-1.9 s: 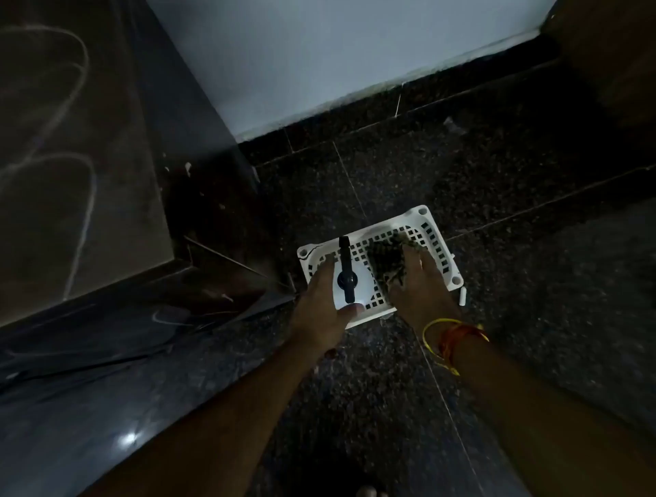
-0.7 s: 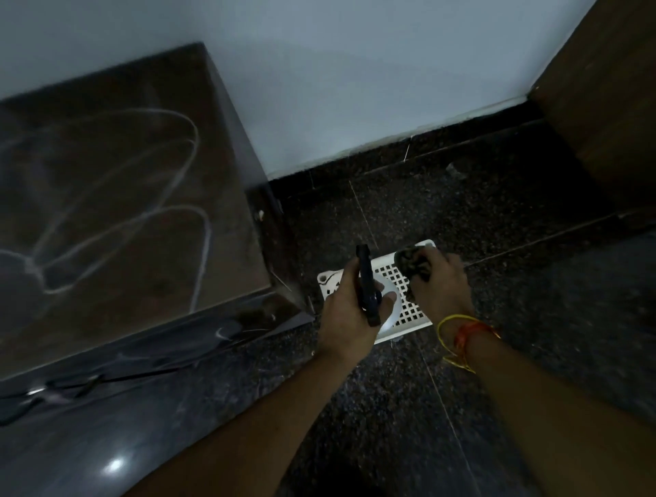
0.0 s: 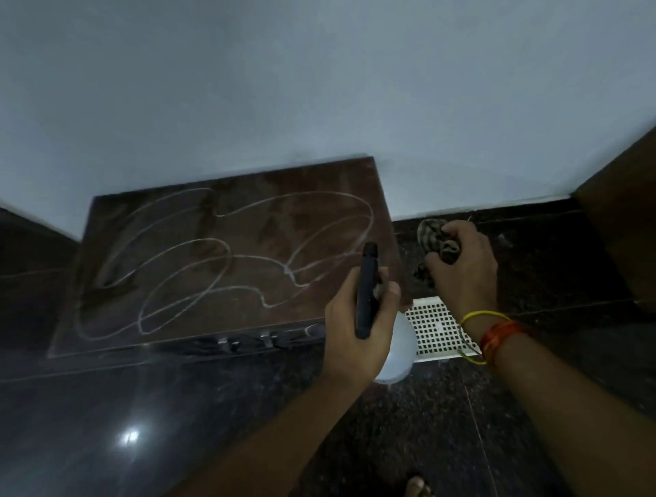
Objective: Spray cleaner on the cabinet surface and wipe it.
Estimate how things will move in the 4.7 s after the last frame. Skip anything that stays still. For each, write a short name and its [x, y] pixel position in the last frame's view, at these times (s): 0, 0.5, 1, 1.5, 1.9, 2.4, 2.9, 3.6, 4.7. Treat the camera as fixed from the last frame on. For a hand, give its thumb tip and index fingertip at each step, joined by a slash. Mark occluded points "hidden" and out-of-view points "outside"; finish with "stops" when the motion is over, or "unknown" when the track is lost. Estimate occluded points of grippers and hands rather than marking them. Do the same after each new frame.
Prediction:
white spray bottle with black trigger: [383, 330] [202, 375] [96, 399] [18, 386] [2, 389] [38, 442] [131, 443] [207, 337] [246, 423]
dark checkered cloth: [439, 243] [321, 261] [264, 281] [216, 263] [161, 255] [225, 269] [300, 268] [368, 236] [389, 261]
left hand: [395, 285]/[397, 272] [204, 315]/[210, 329] [105, 334]/[105, 346] [29, 310]/[28, 327] [11, 314]/[9, 329] [57, 367]/[56, 382] [159, 370]/[157, 390] [222, 249]/[229, 277] [282, 356]/[275, 375]
right hand: [433, 259]/[440, 232] [315, 266]/[321, 242] [260, 285]/[266, 262] [212, 268]/[220, 244] [155, 270]/[158, 239] [219, 282]/[228, 250] [292, 282]/[302, 251] [363, 248]/[376, 217] [383, 272]/[393, 244]

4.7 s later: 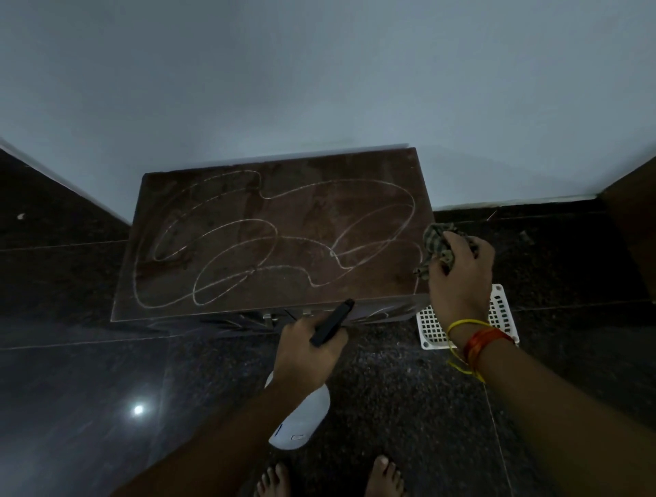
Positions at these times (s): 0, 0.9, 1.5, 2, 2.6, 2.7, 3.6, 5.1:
white spray bottle with black trigger: [308, 387] [129, 428] [201, 406] [247, 349] [170, 332] [148, 332] [71, 297] [55, 259]
dark checkered cloth: [444, 248] [315, 252] [363, 250] [398, 226] [299, 219] [284, 220] [179, 237] [139, 261]
left hand: [339, 330]/[331, 347] [155, 356]/[155, 370] [233, 346]/[220, 372] [263, 279]/[261, 304] [174, 268]/[176, 291] [151, 267]/[156, 286] [69, 238]/[80, 256] [55, 223]/[58, 220]
right hand: [437, 258]/[448, 232] [312, 262]/[318, 235] [358, 261]/[368, 233] [391, 237]/[402, 210] [294, 229]/[302, 203] [277, 231]/[285, 205] [166, 257]/[174, 226] [124, 290]/[131, 257]

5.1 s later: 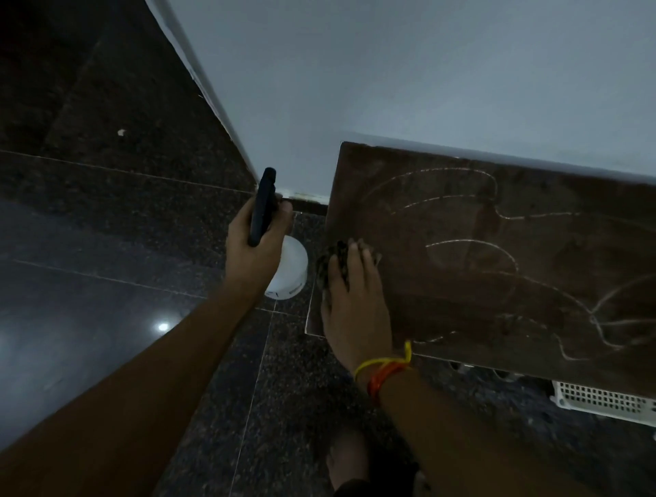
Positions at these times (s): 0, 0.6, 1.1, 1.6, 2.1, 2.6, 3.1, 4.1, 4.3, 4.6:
white spray bottle with black trigger: [279, 252] [289, 291] [289, 282] [291, 258] [288, 241] [285, 234] [294, 236] [290, 214] [296, 193] [330, 178]
dark checkered cloth: [346, 264] [390, 296] [359, 296] [364, 228] [362, 202] [356, 187] [360, 159] [419, 177] [418, 183] [432, 209]
left hand: [287, 204]/[289, 200] [292, 240]/[291, 234] [300, 235]/[299, 231] [308, 215]/[307, 210] [305, 199]/[306, 196] [303, 187]/[302, 188] [310, 194]/[310, 191] [291, 163]/[286, 157] [292, 137]/[291, 132] [319, 104]/[322, 100]
right hand: [324, 297]/[336, 257] [367, 330]/[379, 292] [340, 325]/[349, 290] [344, 250]/[355, 221] [343, 225]/[356, 196] [342, 207]/[350, 179] [344, 177]/[353, 145] [399, 198]/[411, 170] [404, 207]/[413, 178] [412, 229]/[424, 201]

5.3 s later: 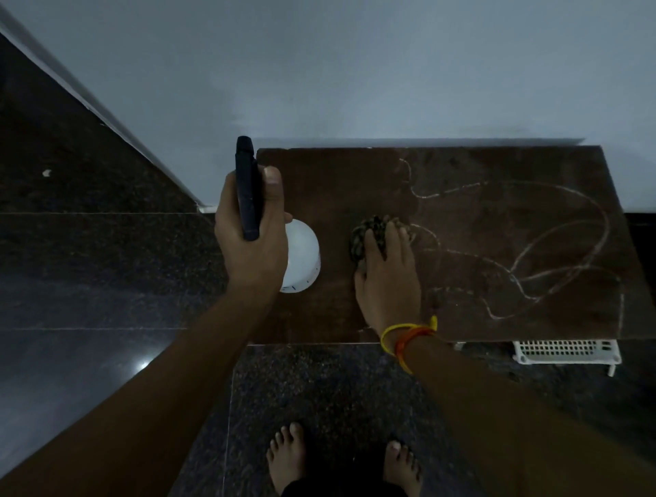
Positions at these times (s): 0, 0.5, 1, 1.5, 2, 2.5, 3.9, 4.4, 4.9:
white spray bottle with black trigger: [285, 236] [314, 264] [345, 286] [382, 300] [380, 316] [366, 308] [359, 267] [363, 264] [389, 277]
dark checkered cloth: [381, 240] [381, 297] [438, 299] [442, 279] [441, 256] [432, 226] [431, 155] [418, 156] [454, 193]
left hand: [268, 169]/[272, 172] [304, 192]/[309, 196] [333, 211]/[336, 209] [370, 203]/[378, 220] [378, 204]/[387, 226] [372, 197]/[379, 220] [370, 165]/[374, 183] [374, 164]/[378, 182] [399, 175]/[405, 193]
right hand: [362, 266]/[374, 234] [358, 332]/[373, 291] [415, 331]/[429, 290] [427, 313]/[435, 275] [426, 284]/[433, 248] [416, 252]/[425, 217] [411, 170]/[422, 144] [403, 177]/[409, 152] [441, 215]/[445, 191]

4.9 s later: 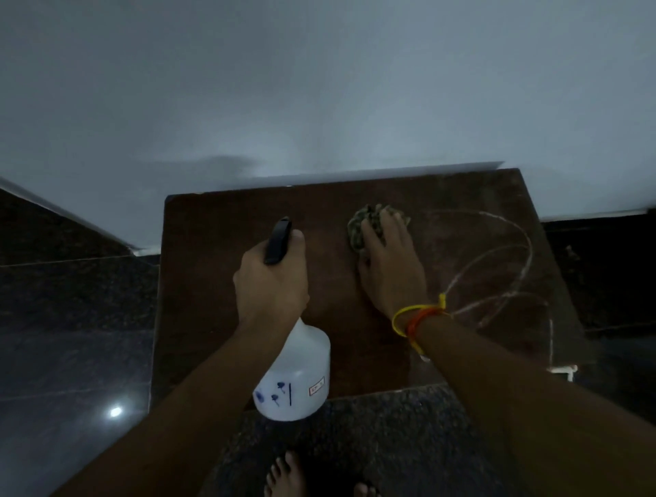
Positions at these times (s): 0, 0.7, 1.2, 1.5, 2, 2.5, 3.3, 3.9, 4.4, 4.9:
white spray bottle with black trigger: [290, 341] [345, 397] [366, 434] [378, 444] [407, 440] [412, 442] [490, 411] [511, 401] [502, 406] [504, 402]
dark checkered cloth: [376, 229] [405, 310] [400, 339] [442, 336] [479, 336] [485, 339] [543, 302] [557, 306] [552, 289] [526, 290]
left hand: [296, 225]/[303, 245] [353, 269]/[361, 297] [378, 299]/[386, 331] [386, 307]/[396, 339] [417, 306]/[426, 332] [436, 308]/[441, 339] [500, 289]/[509, 316] [508, 281]/[519, 306] [496, 282]/[507, 306] [495, 277]/[510, 303]
right hand: [364, 253]/[369, 225] [401, 341]/[398, 305] [388, 384]/[393, 338] [424, 372]/[433, 330] [455, 371]/[467, 329] [463, 374]/[475, 332] [524, 329]/[533, 291] [535, 336]/[547, 296] [534, 316]/[542, 279] [505, 319]/[511, 283]

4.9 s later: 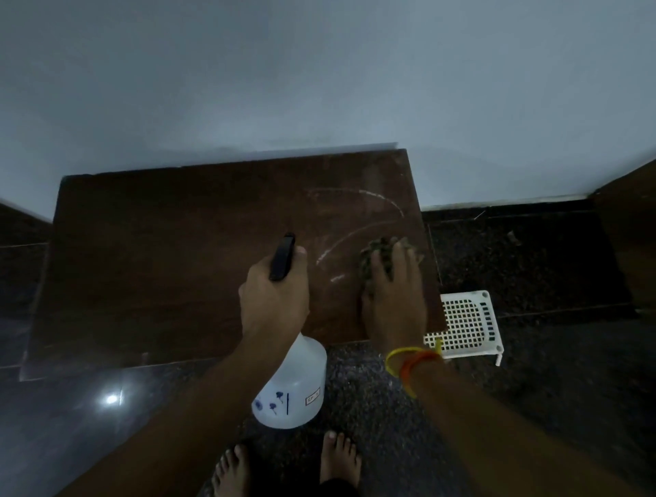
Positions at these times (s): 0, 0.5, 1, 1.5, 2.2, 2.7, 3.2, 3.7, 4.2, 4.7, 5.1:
white spray bottle with black trigger: [289, 350] [269, 339] [258, 333] [265, 319] [286, 311] [283, 302] [263, 302] [240, 302] [240, 289] [235, 301] [224, 327]
dark checkered cloth: [390, 261] [381, 249] [346, 231] [342, 227] [400, 193] [401, 169] [346, 176] [310, 175] [382, 157] [401, 184] [346, 248]
left hand: [302, 240]/[307, 263] [278, 232]/[286, 253] [263, 229]/[271, 246] [271, 216]/[280, 236] [294, 211]/[302, 234] [294, 201]/[302, 223] [275, 201]/[282, 225] [249, 201]/[259, 224] [245, 191]/[254, 211] [239, 200]/[251, 221] [238, 223]/[246, 244]
right hand: [368, 289]/[378, 255] [360, 278]/[370, 242] [329, 264]/[336, 227] [330, 261]/[333, 225] [385, 214]/[394, 187] [385, 190]/[396, 162] [334, 198]/[339, 176] [302, 195]/[308, 177] [365, 177]/[376, 148] [384, 204]/[399, 175] [326, 279]/[336, 245]

